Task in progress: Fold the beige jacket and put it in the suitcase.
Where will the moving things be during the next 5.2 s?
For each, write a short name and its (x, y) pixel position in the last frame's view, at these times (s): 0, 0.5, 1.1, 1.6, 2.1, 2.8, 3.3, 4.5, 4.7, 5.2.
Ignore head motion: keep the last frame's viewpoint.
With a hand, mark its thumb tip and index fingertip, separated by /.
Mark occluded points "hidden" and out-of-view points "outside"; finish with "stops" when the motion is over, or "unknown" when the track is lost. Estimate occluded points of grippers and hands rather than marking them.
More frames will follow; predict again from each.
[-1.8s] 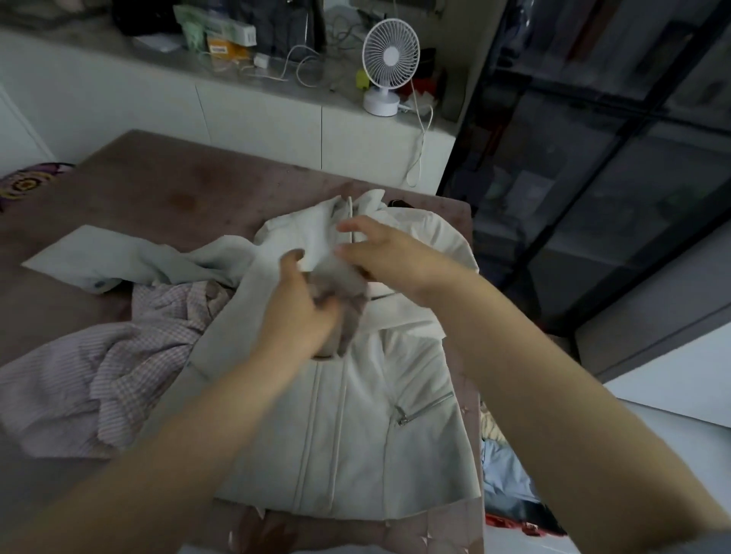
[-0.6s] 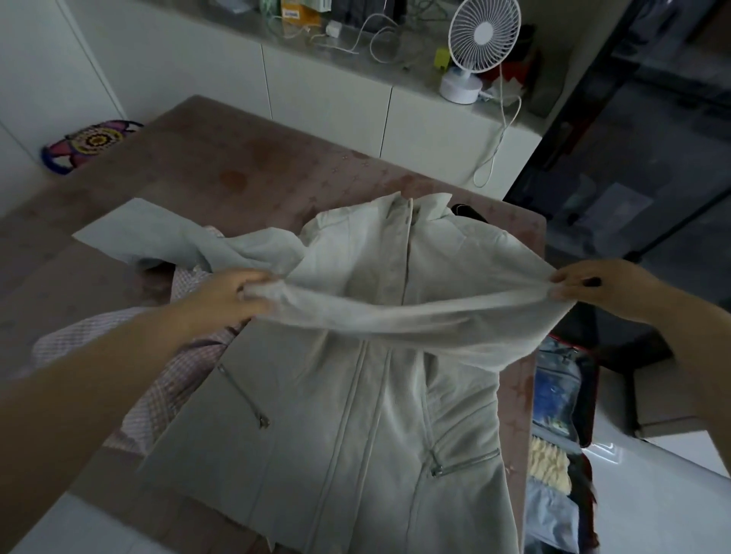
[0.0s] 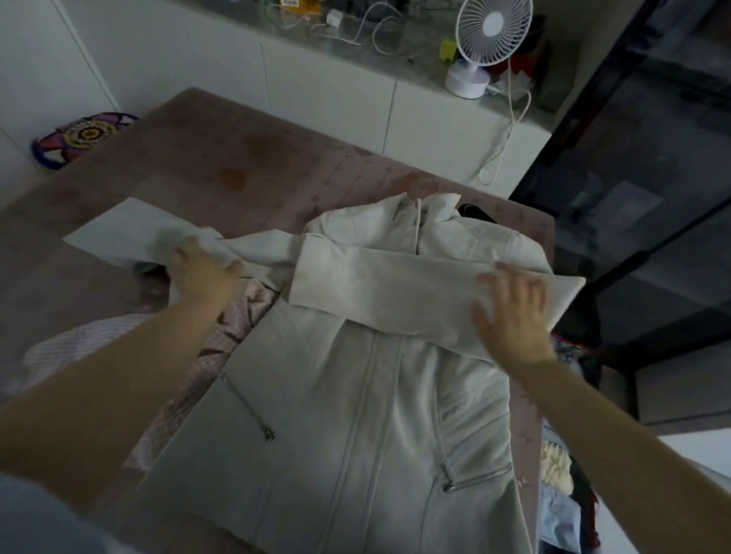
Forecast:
beige jacket: (377, 354) (367, 353) (355, 352) (377, 350) (372, 343) (358, 359) (385, 354) (365, 390) (365, 410) (359, 412)
right hand: (468, 313)/(471, 288) (353, 366)/(355, 318) (337, 333)/(346, 295) (322, 333)/(323, 305) (307, 328)/(303, 306) (462, 290)/(454, 274) (533, 317)/(555, 320) (520, 410)/(529, 422) (559, 435)/(546, 434) (516, 394)/(534, 365)

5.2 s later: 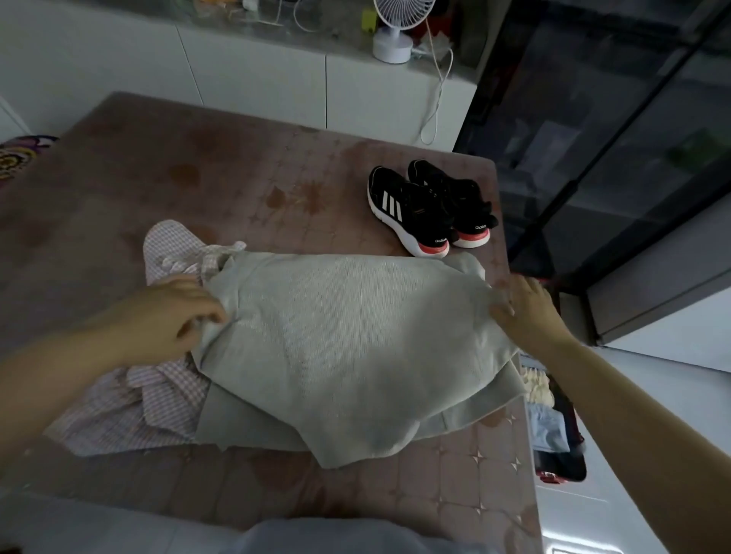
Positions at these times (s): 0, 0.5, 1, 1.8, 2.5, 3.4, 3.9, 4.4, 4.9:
beige jacket: (360, 348) (377, 344) (366, 342) (266, 332) (272, 346) (445, 366) (686, 408) (579, 406) (535, 407)
left hand: (207, 319)/(232, 317) (391, 339)/(383, 281) (426, 361)/(414, 306) (229, 257)/(210, 257) (256, 284)/(267, 233) (443, 282)/(443, 261) (693, 347)/(640, 326) (572, 366)/(565, 357) (525, 410)/(521, 395)
right hand: (488, 305)/(498, 279) (500, 253)/(497, 267) (470, 325)/(473, 315) (171, 409)/(165, 337) (307, 389)/(348, 379) (544, 426)/(530, 388) outside/(727, 437) (606, 429)/(600, 423) (546, 440)/(556, 419)

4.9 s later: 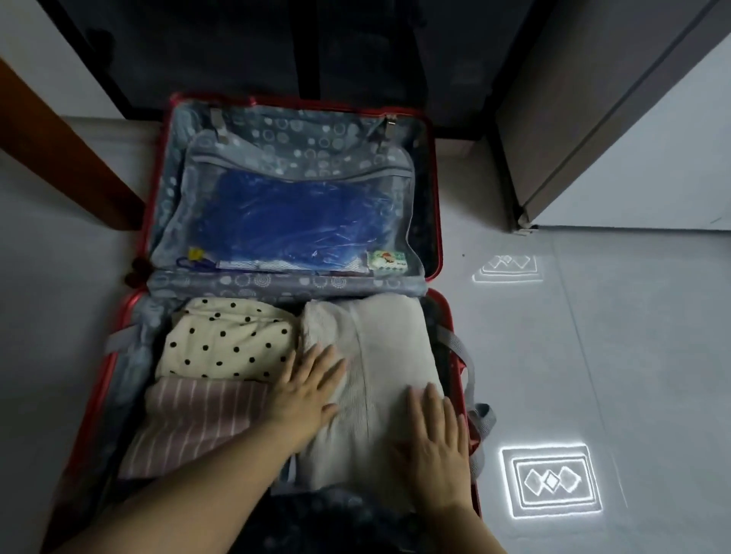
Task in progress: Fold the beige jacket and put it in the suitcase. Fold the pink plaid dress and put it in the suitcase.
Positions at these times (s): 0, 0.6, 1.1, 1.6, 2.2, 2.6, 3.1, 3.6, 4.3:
beige jacket: (368, 388) (270, 473) stops

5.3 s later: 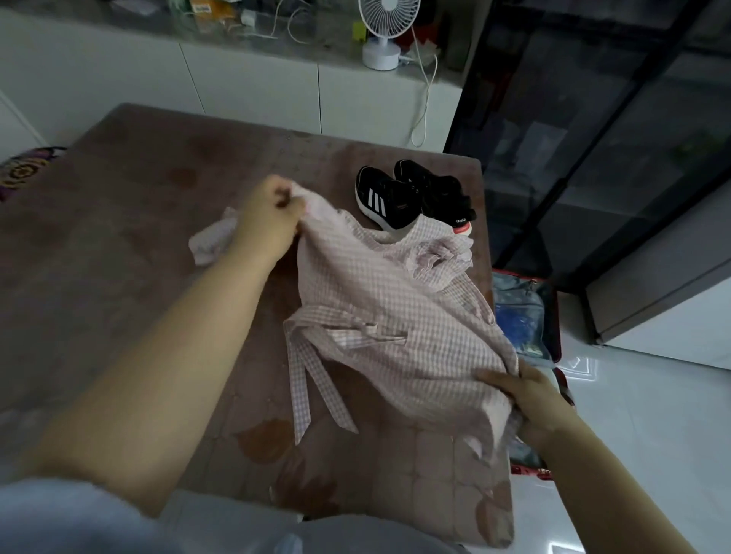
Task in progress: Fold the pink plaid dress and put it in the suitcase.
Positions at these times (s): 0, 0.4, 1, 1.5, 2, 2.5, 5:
pink plaid dress: (388, 320) (380, 325) (378, 317) (363, 324) (349, 335) (328, 350) (333, 353)
left hand: (311, 203)/(311, 194) (294, 312)/(294, 291) (284, 291)/(265, 267) (254, 226)/(241, 204) (247, 343)/(243, 343) (213, 351)/(208, 341) (187, 228)/(155, 206)
right hand: (474, 371)/(479, 353) (468, 382)/(483, 341) (359, 404)/(339, 402) (344, 405)/(318, 396) (286, 428)/(271, 375) (353, 295)/(342, 302) (405, 357)/(410, 315)

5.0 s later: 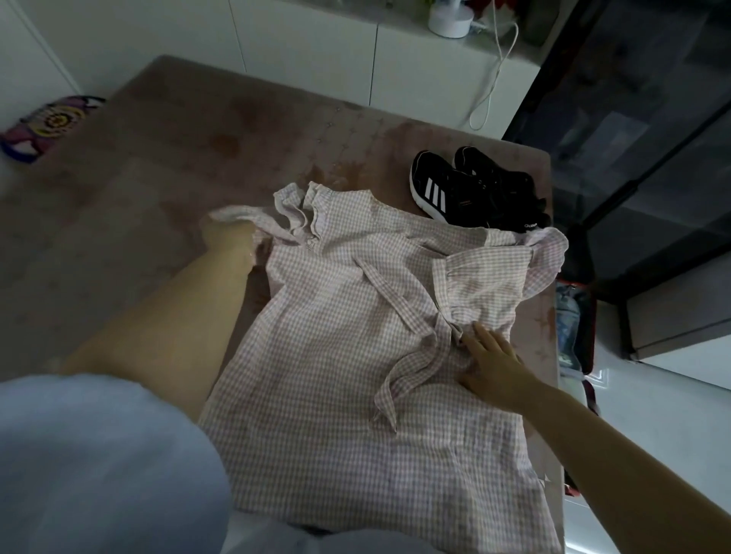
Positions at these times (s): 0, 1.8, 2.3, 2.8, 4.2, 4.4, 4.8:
pink plaid dress: (383, 366) hidden hidden (369, 362) (370, 362) (368, 361) (369, 367)

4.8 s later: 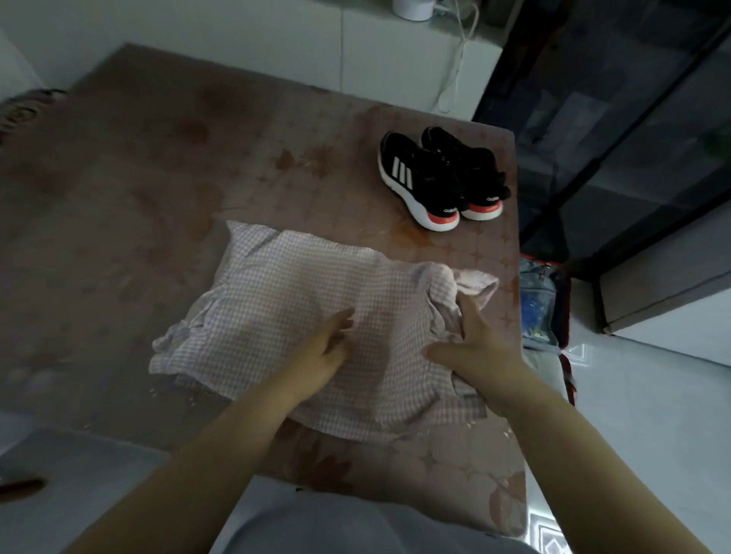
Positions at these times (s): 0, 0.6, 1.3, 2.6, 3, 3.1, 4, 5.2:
pink plaid dress: (337, 331) (260, 328) (270, 318) (291, 334) (303, 308) (298, 311) (302, 345) (326, 336)
left hand: (350, 328)/(357, 311) (213, 313)/(184, 277) (199, 284)/(191, 257) (208, 357)/(206, 355) (244, 272)/(241, 267) (251, 296)/(241, 270) (239, 376)/(244, 359) (289, 308)/(283, 309)
right hand: (415, 346)/(426, 285) (248, 319)/(247, 291) (341, 264)/(352, 246) (368, 319)/(374, 346) (372, 274)/(377, 288) (366, 270)/(371, 290) (383, 399)/(360, 391) (384, 330)/(395, 338)

